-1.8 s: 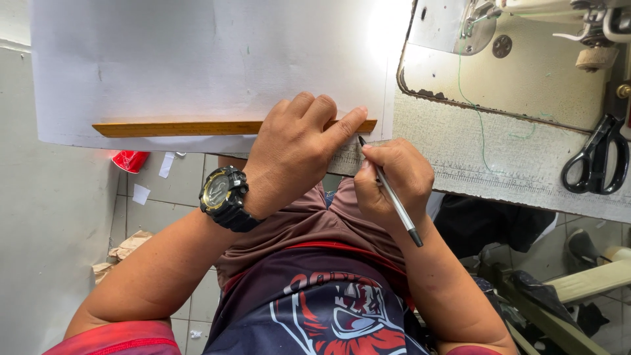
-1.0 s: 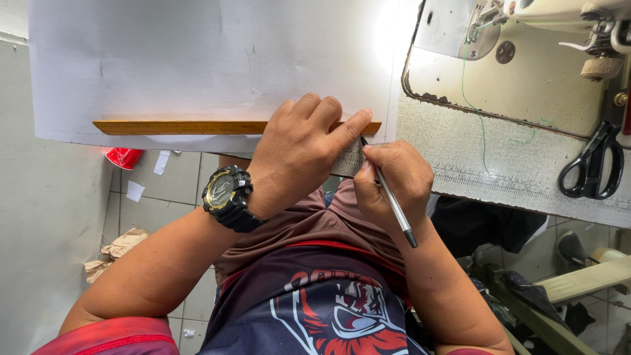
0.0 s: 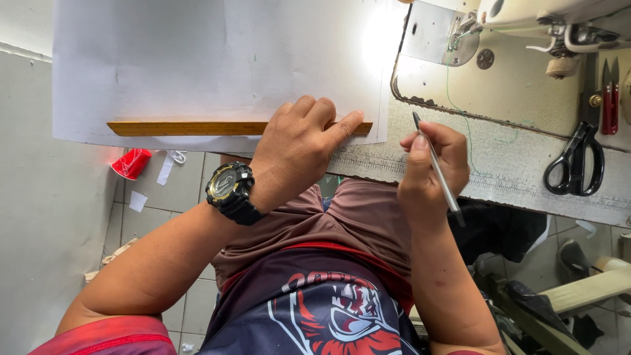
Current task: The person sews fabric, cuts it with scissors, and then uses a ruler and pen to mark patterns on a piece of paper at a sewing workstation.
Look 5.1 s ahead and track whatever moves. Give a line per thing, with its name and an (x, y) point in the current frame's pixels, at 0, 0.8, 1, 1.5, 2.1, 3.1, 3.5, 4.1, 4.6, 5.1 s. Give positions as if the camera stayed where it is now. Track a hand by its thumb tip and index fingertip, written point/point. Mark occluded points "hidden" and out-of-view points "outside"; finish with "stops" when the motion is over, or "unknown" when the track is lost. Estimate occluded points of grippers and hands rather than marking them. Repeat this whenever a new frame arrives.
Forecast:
yellow wooden ruler: (240, 128) (313, 133) (334, 137) (329, 127) (335, 117) stops
black and white pen: (438, 170) (348, 205) (374, 213) (364, 199) (380, 224) (371, 232) (371, 232) (371, 232) (413, 99) (381, 43)
white sheet of paper: (223, 57) (163, 40) (134, 67) (214, 85) (219, 98) (213, 97) stops
left hand: (325, 128)/(359, 114) (276, 27)/(271, 13) (205, 28)/outside (322, 96)/(326, 58) (340, 112)/(333, 65) (345, 136)/(334, 65) (344, 136)/(333, 65) (346, 151)/(333, 66) (343, 149)/(333, 62) (341, 149)/(332, 60)
right hand: (424, 141)/(423, 130) (328, 204)/(322, 214) (348, 203)/(336, 212) (340, 199)/(336, 210) (353, 218)/(346, 207) (353, 221)/(356, 195) (353, 221)/(356, 195) (356, 221)/(358, 195) (387, 78)/(376, 80) (362, 36)/(354, 40)

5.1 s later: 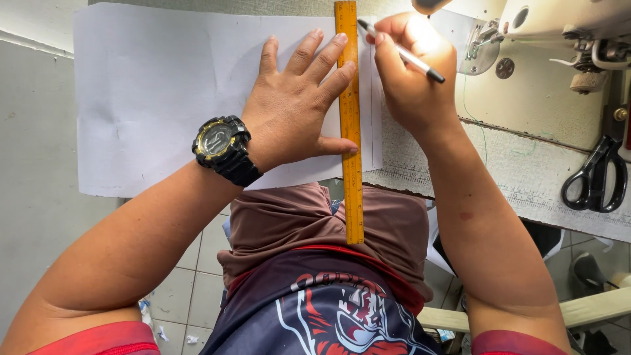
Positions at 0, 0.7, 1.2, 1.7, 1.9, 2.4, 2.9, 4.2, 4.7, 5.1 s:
yellow wooden ruler: (350, 122) (352, 121) (350, 124) (347, 124) (331, 123) (333, 112) (333, 111) (281, 101) (332, 89) (332, 89)
black and white pen: (400, 50) (428, 157) (396, 48) (386, 66) stops
left hand: (354, 154)/(349, 65) (356, 153)/(349, 66) (353, 154)/(347, 68) (351, 151)/(345, 64) (337, 151)/(332, 58) (337, 141)/(334, 52) (338, 144)/(335, 51) (303, 114)/(293, 103) (342, 144)/(336, 73) (343, 147)/(336, 66)
right hand: (381, 42)/(373, 46) (392, 162)/(391, 174) (388, 23)/(384, 57) (373, 71)/(368, 44) (374, 68)/(368, 47) (365, 78)/(369, 48) (366, 78)/(370, 50) (369, 81)/(372, 42) stops

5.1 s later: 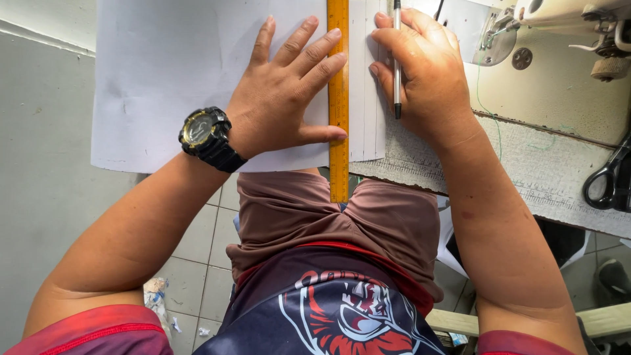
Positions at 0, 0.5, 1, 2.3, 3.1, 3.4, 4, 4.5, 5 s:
black and white pen: (397, 57) (397, 58) (397, 60) (397, 60) (436, 53) (419, 38) (407, 39) (409, 39) (404, 37)
right hand: (376, 70)/(379, 33) (376, 66)/(378, 35) (377, 70)/(377, 42) (380, 70)/(377, 42) (410, 40)/(399, 16) (396, 29)/(394, 13) (389, 19)/(385, 7) (389, 24)/(385, 13) (382, 24)/(383, 16)

